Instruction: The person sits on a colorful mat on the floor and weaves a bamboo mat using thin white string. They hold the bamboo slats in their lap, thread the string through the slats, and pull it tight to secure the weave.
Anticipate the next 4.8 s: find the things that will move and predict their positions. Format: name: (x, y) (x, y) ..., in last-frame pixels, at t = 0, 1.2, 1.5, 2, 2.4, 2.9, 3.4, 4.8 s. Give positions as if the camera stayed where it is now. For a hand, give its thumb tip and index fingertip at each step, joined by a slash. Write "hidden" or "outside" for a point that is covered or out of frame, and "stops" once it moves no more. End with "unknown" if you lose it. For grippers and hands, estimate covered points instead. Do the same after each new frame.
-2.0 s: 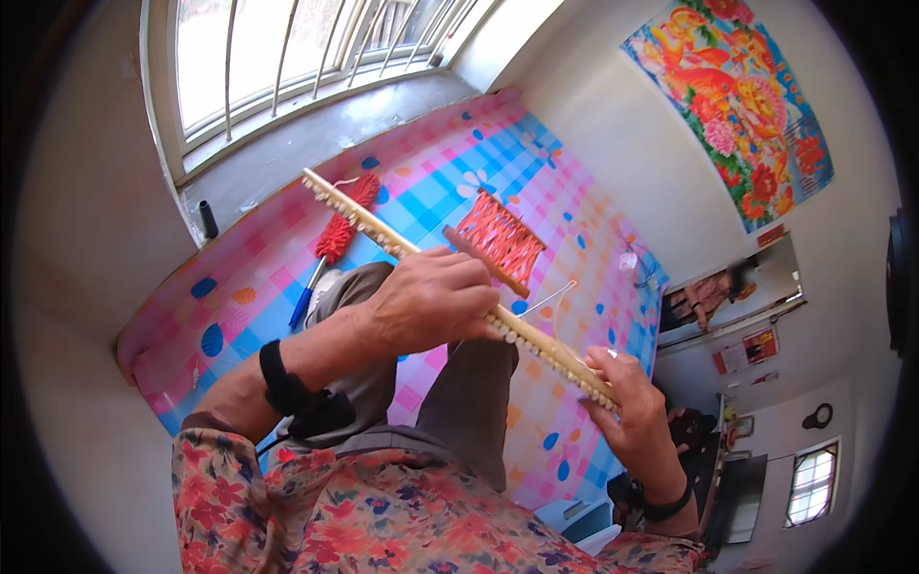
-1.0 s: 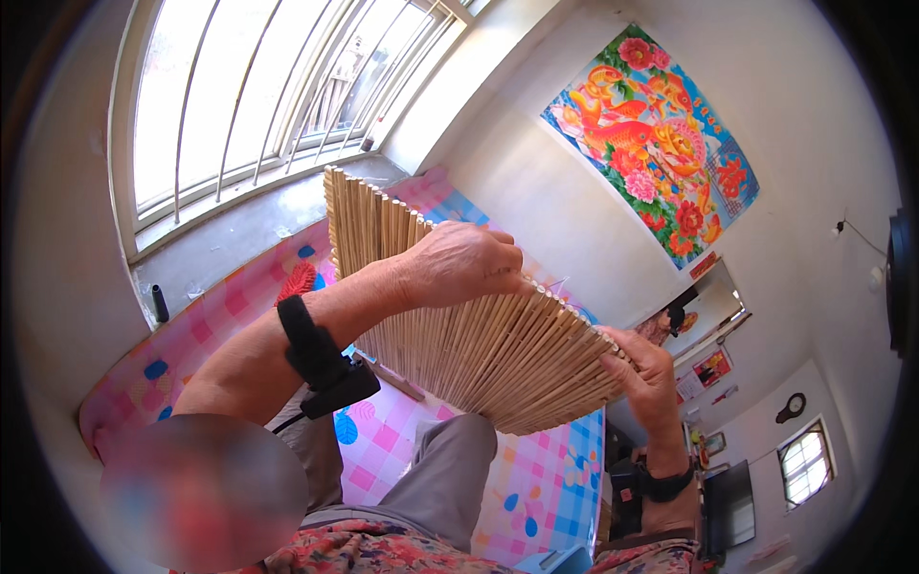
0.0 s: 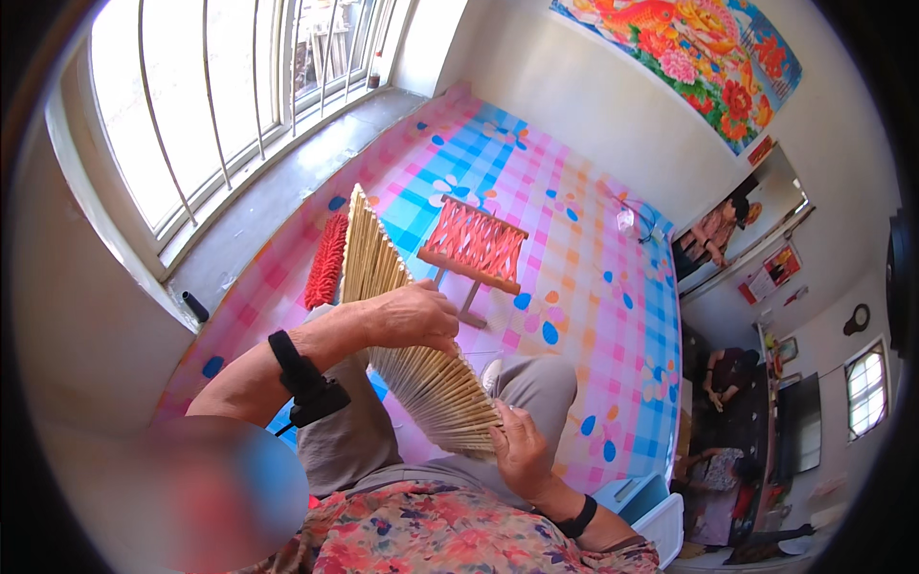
bamboo slat mat: (409, 359) (378, 335) (374, 333) (370, 328) (369, 329) (367, 324) (364, 324) (372, 326)
thin white string: (481, 353) hidden hidden hidden hidden (408, 303) (393, 300) (367, 303)
left hand: (446, 354)/(445, 338) (372, 394)/(386, 365) (369, 394)/(381, 364) (367, 395)/(381, 365) (369, 390)/(380, 363) (374, 391)/(386, 361) (375, 387)/(385, 362) (400, 377)/(406, 353)
right hand: (489, 429)/(497, 401) (404, 392)/(401, 384) (402, 395)/(396, 387) (407, 388)/(406, 387) (403, 388)/(404, 384) (428, 381)/(417, 375) (428, 381)/(417, 378) (436, 371)/(424, 369)

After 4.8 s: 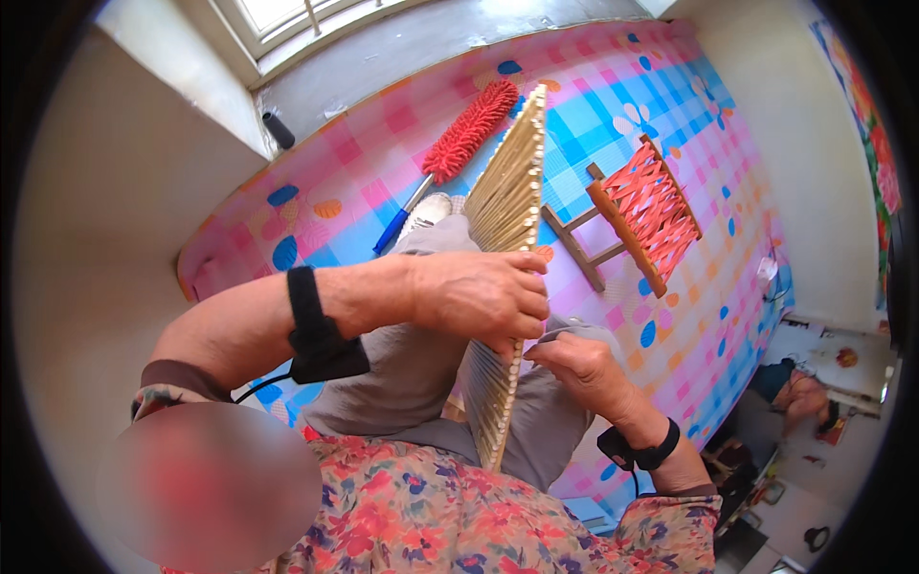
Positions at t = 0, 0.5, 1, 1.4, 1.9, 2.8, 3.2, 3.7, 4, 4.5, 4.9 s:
bamboo slat mat: (503, 273) (515, 298) (512, 272) (517, 266) (516, 288) (519, 294) (501, 291) (484, 299) (480, 299) (592, 312) (697, 326)
left hand: (502, 358)/(525, 333) (547, 339)/(561, 328) (514, 352)/(533, 331) (501, 350)/(512, 329) (494, 347)/(508, 326) (500, 332)/(525, 320) (476, 321)/(522, 306) (457, 306)/(489, 299) (458, 307)/(480, 299) (579, 245)/(571, 220) (723, 250)/(692, 218)
right hand: (543, 362)/(532, 355) (574, 362)/(566, 355) (555, 364)/(547, 355) (534, 365)/(529, 356) (511, 360)/(519, 346) (644, 339)/(627, 308) (786, 527)/(801, 478) (765, 568)/(773, 550) (742, 536)/(723, 490) (646, 481)/(657, 464) (650, 451)/(664, 442)

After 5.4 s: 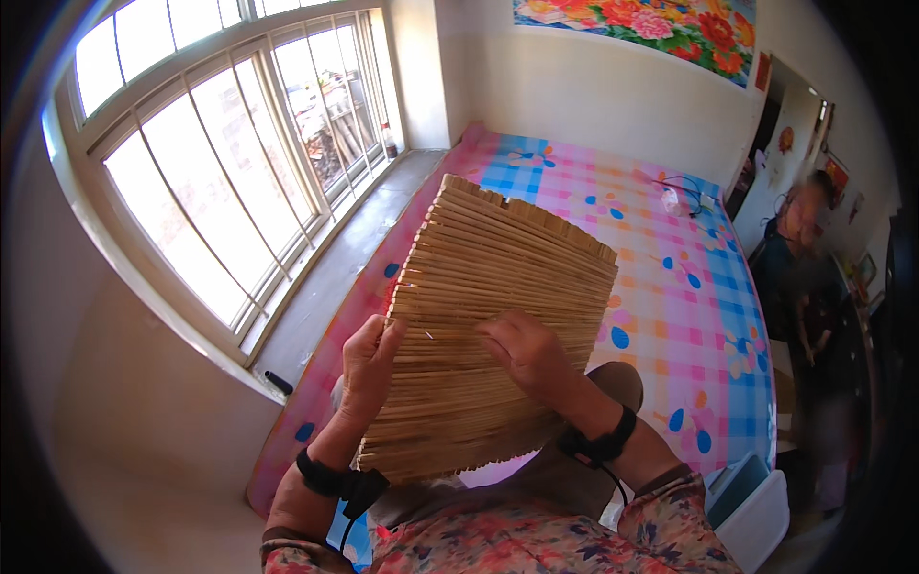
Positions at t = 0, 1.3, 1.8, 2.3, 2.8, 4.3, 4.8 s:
bamboo slat mat: (481, 330) (431, 343) (433, 347) (512, 326) (533, 363) (532, 364) (523, 374)
thin white string: (429, 336) hidden (432, 318) (549, 371) (556, 388) (547, 372) (551, 365)
left hand: (399, 319)/(399, 337) (388, 318)/(377, 334) (382, 317)/(374, 334) (505, 356)/(487, 356) (547, 438)/(546, 402) (540, 357)/(541, 365) (536, 351)/(536, 357)
right hand: (485, 345)/(483, 330) (400, 328)/(400, 323) (496, 292)/(484, 301) (615, 343)/(604, 356) (601, 389)/(595, 377) (580, 372)/(578, 359) (565, 376)/(567, 365)

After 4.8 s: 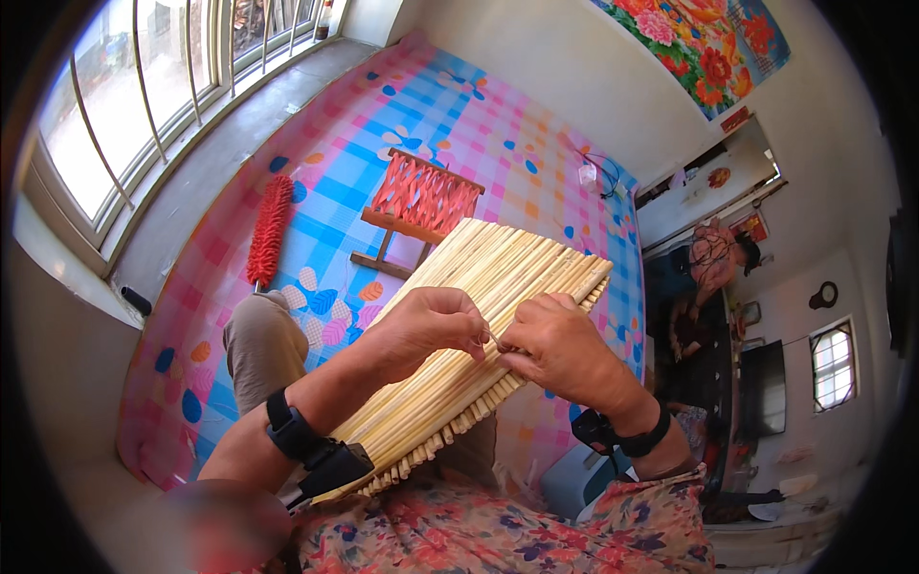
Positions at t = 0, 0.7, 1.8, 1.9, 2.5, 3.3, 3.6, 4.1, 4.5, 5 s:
bamboo slat mat: (452, 344) (452, 341) (461, 337) (460, 337) (475, 333) stops
thin white string: (491, 340) (512, 340) (509, 333) (508, 333) (485, 304) (473, 319) (472, 322) (463, 317) (488, 354) (460, 320)
left hand: (480, 323)/(477, 330) (491, 356)/(507, 340) (508, 347)/(517, 344) (504, 344)/(513, 340) (436, 270)/(496, 290) (457, 267)/(495, 324) (464, 268)/(493, 326) (430, 259)/(478, 310) stops
right hand: (504, 356)/(509, 343) (525, 340)/(517, 342) (552, 282)/(540, 275) (567, 284)/(556, 274) (500, 357)/(497, 345) (522, 378)/(519, 380) (525, 377)/(523, 379) (526, 360)/(530, 352) (504, 369)/(501, 359) (480, 369)/(476, 361)

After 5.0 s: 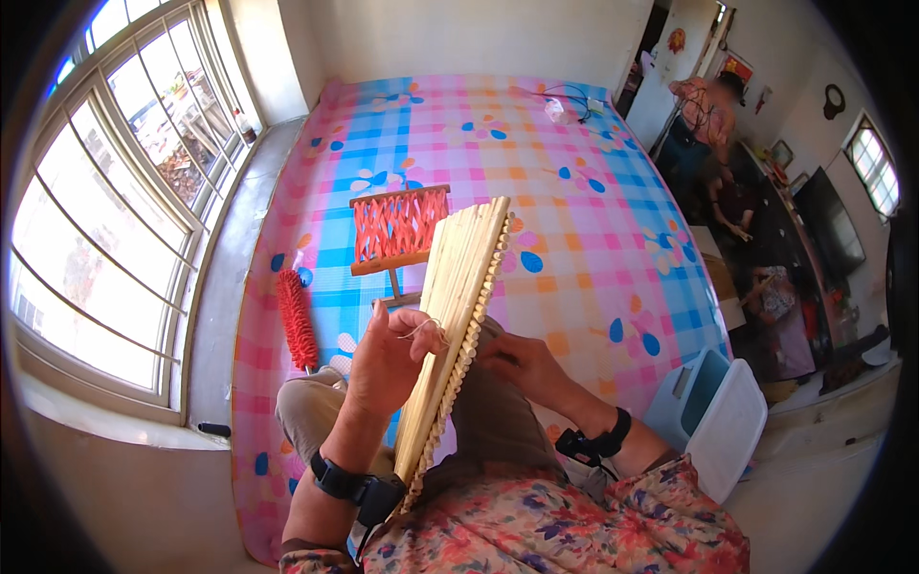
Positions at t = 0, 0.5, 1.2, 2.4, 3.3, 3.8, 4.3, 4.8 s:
thin white string: (434, 333) (479, 346) (437, 335) (480, 337) (510, 342) (521, 357) (552, 371) hidden
left hand: (369, 299)/(425, 326) (375, 297)/(438, 322) (375, 300)/(430, 292) (394, 307)/(424, 300) (437, 343)/(446, 328) (489, 391)/(446, 329) (470, 389)/(460, 335) (448, 378)/(445, 335)
right hand: (486, 363)/(482, 358) (515, 346)/(516, 343) (538, 326)/(537, 312) (516, 323)/(503, 329) (588, 291)/(576, 305) (601, 301)/(589, 319) (630, 332)/(621, 355) (593, 329)/(592, 315)

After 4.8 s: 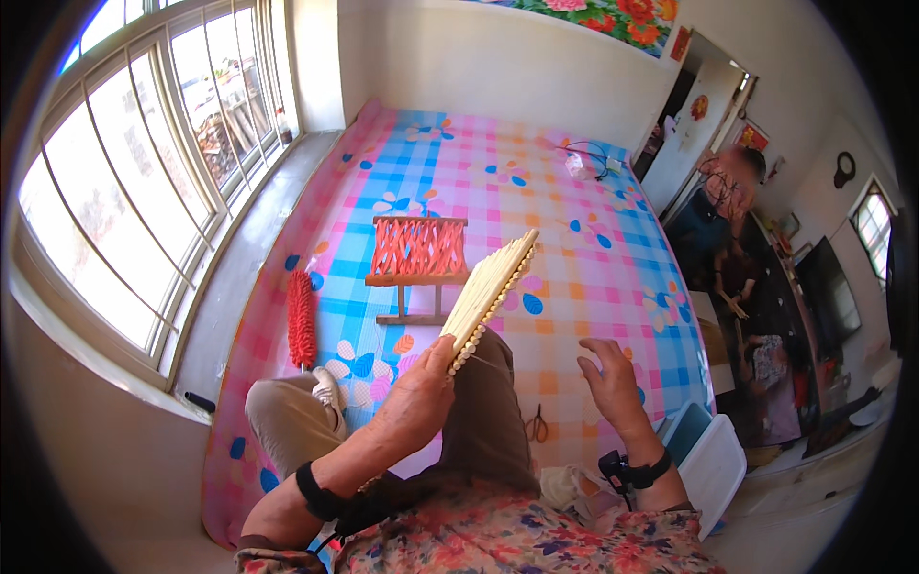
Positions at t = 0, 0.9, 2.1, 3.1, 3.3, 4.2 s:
bamboo slat mat: (452, 337) (404, 372) (408, 360) (411, 365) (409, 367) (417, 341)
thin white string: hidden hidden hidden (491, 400) (518, 393) (518, 332)
left hand: (447, 380)/(450, 341) (397, 353)/(413, 342) (416, 355)/(407, 347) (406, 366)/(409, 345) (405, 361)/(404, 348) (403, 330)/(395, 321)
right hand: (582, 359)/(583, 347) (458, 351)/(451, 355) (385, 387)/(397, 393) (515, 414)/(512, 417) (569, 413)/(566, 415) (657, 352)/(656, 358)

